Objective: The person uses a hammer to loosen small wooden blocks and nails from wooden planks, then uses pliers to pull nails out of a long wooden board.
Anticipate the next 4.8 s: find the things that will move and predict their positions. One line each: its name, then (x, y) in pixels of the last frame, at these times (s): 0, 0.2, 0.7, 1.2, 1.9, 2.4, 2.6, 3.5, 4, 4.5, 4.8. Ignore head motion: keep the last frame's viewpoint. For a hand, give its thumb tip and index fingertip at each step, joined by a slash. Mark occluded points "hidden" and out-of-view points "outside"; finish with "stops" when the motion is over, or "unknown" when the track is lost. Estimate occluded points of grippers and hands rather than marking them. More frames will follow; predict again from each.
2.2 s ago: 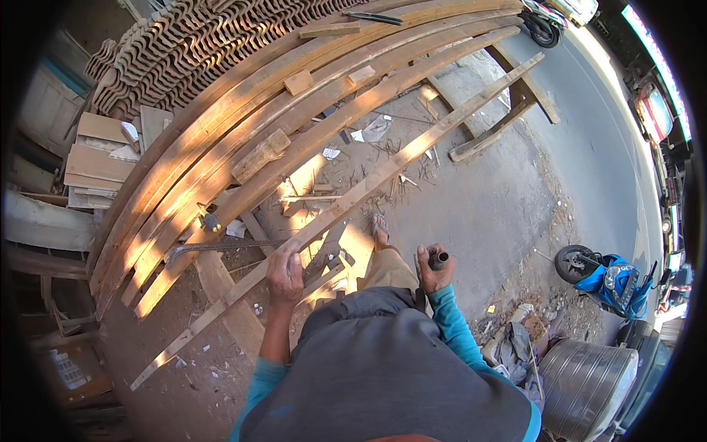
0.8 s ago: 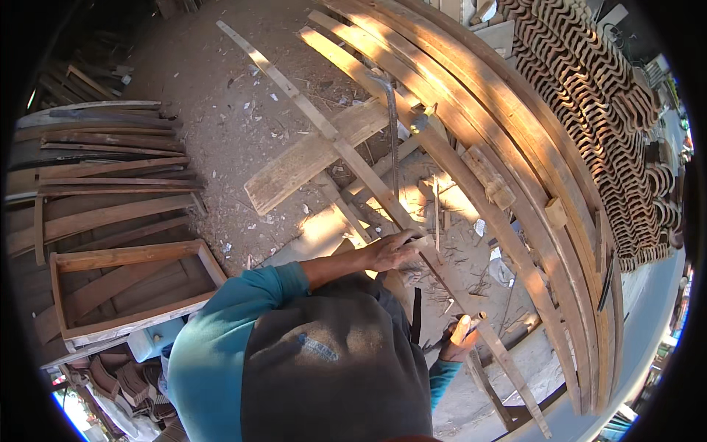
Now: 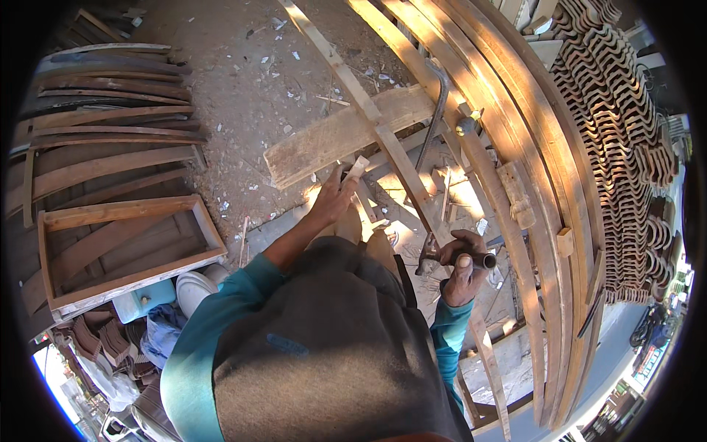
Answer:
claw hammer with metal pipe handle: (451, 257) (454, 244) (395, 122) (330, 33) (310, 10) (309, 8) (309, 7) (320, 20) (328, 13) (335, 26) (332, 27)
small wooden block: (357, 170) (349, 145) (325, 81) (338, 74) (342, 68) (341, 70) (345, 74) (347, 73) (345, 73) stops
long narrow wooden plank: (425, 208) (425, 208) (425, 208) (425, 208) (425, 208) (425, 208) (425, 208) (438, 192) (430, 190) (427, 182) (424, 178)
left hand: (359, 180)/(351, 165) (354, 154)/(342, 139) (330, 87)/(318, 79) (337, 82)/(331, 72) (344, 72)/(335, 67) (343, 78)/(337, 67) (345, 82)/(341, 72) (347, 81)/(342, 71) (340, 79)/(338, 68) stops
right hand: (465, 254)/(457, 231) (481, 235)/(467, 217) (421, 101)/(416, 108) (338, 4)/(347, 23) outside outside outside outside outside outside (299, 0)/(306, 5)

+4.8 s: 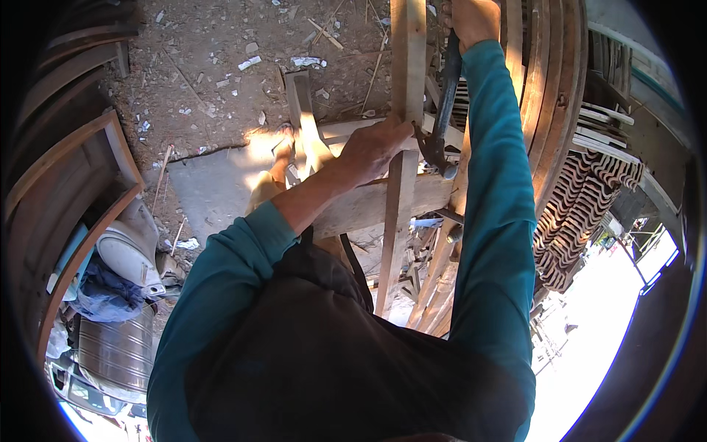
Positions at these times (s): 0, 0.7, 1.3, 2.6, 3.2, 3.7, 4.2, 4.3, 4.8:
claw hammer with metal pipe handle: (451, 80) (386, 42) (458, 67) (422, 303) (412, 297) (441, 298) (455, 285) (466, 284) (482, 208)
small wooden block: (408, 141) (411, 139) (412, 141) (405, 122) (412, 138) (417, 97) (411, 114) (410, 110) (404, 101)
long narrow wooden plank: (394, 232) (391, 243) (389, 234) (487, 239) stops
left hand: (399, 145)/(406, 135) (398, 146)/(407, 125) (403, 144)/(406, 128) (391, 128)/(384, 103) (394, 135)/(398, 117) (393, 94)/(410, 72) (391, 118)/(405, 99) (389, 116)/(404, 96) (386, 110)/(398, 88)
right hand: outside (384, 30)/(399, 32) outside/(472, 11) (440, 309)/(436, 297) (428, 277)/(431, 280) (456, 272)/(453, 271) (482, 312)/(478, 306) (490, 336)/(491, 323) (500, 279)/(500, 256)

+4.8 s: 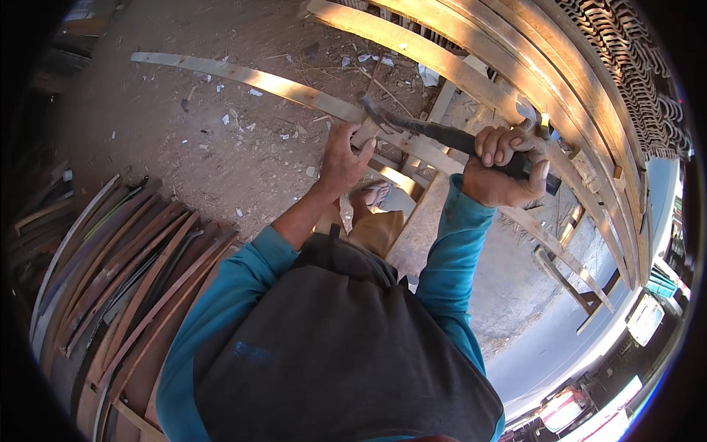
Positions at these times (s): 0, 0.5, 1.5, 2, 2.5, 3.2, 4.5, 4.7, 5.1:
claw hammer with metal pipe handle: (455, 139) (448, 147) (432, 157) (427, 165) (424, 151) (396, 140) (332, 95) (348, 100) (359, 138)
long narrow wooden plank: (455, 169) (455, 169) (456, 157) (451, 165) (449, 140) (461, 123) (459, 125) (465, 129) (482, 161)
left hand: (372, 144)/(359, 126) (374, 143)/(361, 129) (259, 105)/(277, 75) (266, 99)/(273, 83) (267, 107)/(281, 93) (266, 110)/(277, 94) (265, 104)/(283, 87) (261, 106)/(281, 91) (277, 116)/(307, 106)
right hand: (553, 165)/(522, 149) (540, 172)/(503, 162) (513, 177)/(485, 165) (529, 187)/(487, 188) (533, 180)/(497, 185) (510, 178)/(471, 179) (407, 97)/(377, 111) (432, 99)/(401, 114) (457, 159)/(417, 163)

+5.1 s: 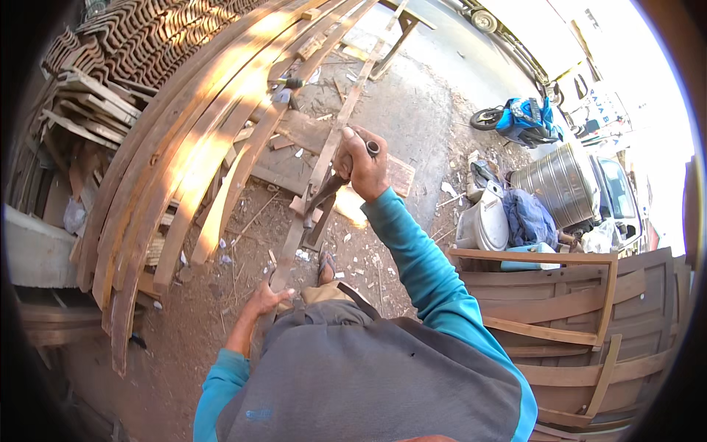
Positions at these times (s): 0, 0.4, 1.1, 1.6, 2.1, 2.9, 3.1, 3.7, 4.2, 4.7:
claw hammer with metal pipe handle: (334, 186) (330, 173) (309, 207) (319, 191) (298, 236) (293, 199) (268, 247) (283, 222) (293, 195) (283, 235)
small wooden block: (305, 209) (305, 209) (305, 209) (305, 209) (305, 209) (305, 209) (305, 209) (290, 208) (288, 214) (290, 217)
long narrow wooden plank: (339, 124) (343, 108) (339, 126) (336, 125) (336, 126) (327, 132) (332, 130) stops
left hand: (291, 292)/(279, 273) (282, 296)/(272, 290) (289, 294)/(277, 282) (286, 297)/(274, 282) (284, 297)/(274, 294) (281, 300)/(269, 284) (283, 300)/(269, 285) (290, 203)/(283, 202) (283, 211)/(282, 213) (284, 213)/(281, 215)
right hand: (344, 133)/(345, 155) (324, 135)/(325, 157) (314, 165)/(319, 184) (325, 152)/(328, 171) (283, 187)/(298, 201) (289, 174)/(300, 185) (257, 207)/(273, 212) (291, 210)/(302, 224) (309, 147)/(314, 176) (269, 226)/(285, 236)

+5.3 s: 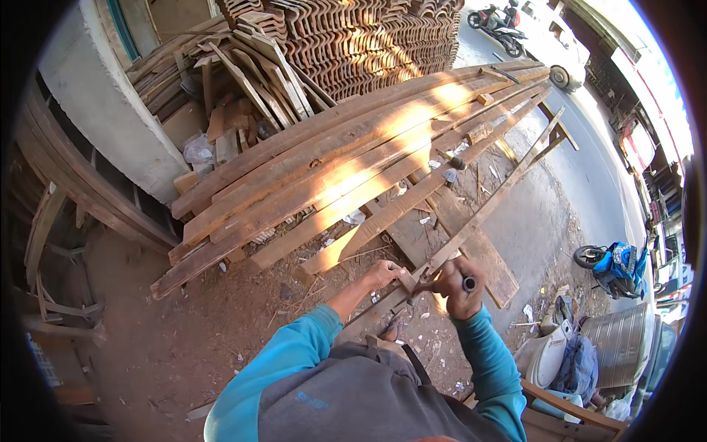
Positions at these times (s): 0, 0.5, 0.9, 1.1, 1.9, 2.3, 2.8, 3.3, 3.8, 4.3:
claw hammer with metal pipe handle: (436, 286) (443, 289) (390, 321) (393, 324) (388, 321) (427, 334) (492, 357) (526, 365) (559, 326) (557, 285)
small wooden block: (408, 282) (407, 284) (410, 289) (415, 292) (422, 299) (410, 290) (488, 322) (542, 316) (547, 247) (552, 245)
left hand: (407, 271)/(400, 273) (406, 272)/(404, 273) (411, 267)/(409, 266) (414, 270)/(414, 265) (393, 274)/(395, 271) (388, 264)/(393, 265) (451, 294)/(453, 311) (499, 302)/(494, 315) (502, 234)/(507, 242) (518, 249)/(512, 257)
right hand: (442, 273)/(448, 274) (436, 279)/(441, 293) (372, 328)/(377, 324) (375, 325)/(384, 325) (342, 343)/(345, 340) (376, 379)/(391, 375) (473, 399)/(489, 398) (520, 365)/(524, 368) (555, 320)/(554, 327) (562, 287)/(564, 288)

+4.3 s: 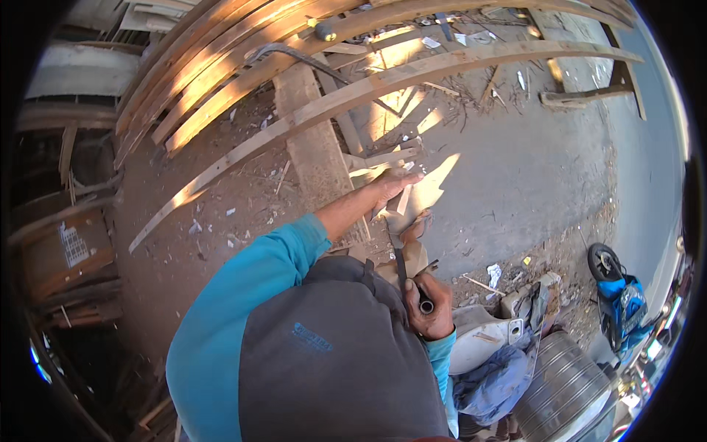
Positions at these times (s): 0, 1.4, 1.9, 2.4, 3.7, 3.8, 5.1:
claw hammer with metal pipe handle: (403, 276) (539, 290) (612, 302) (668, 264) (679, 178) (678, 172) hidden
small wooden block: (400, 199) (411, 257) (506, 219) (545, 176) (635, 142) (639, 138) (627, 62)
left hand: (421, 176)/(417, 183) (423, 234)/(421, 234) (520, 200)/(511, 201) (554, 160)/(548, 165) (638, 132)/(635, 135) (642, 131)/(638, 132) (631, 64)/(625, 64)
right hand: (408, 286)/(415, 291) (533, 283)/(530, 284) (624, 296)/(615, 294) (673, 267)/(664, 264) (681, 169)/(675, 171) (680, 164)/(675, 166) unknown

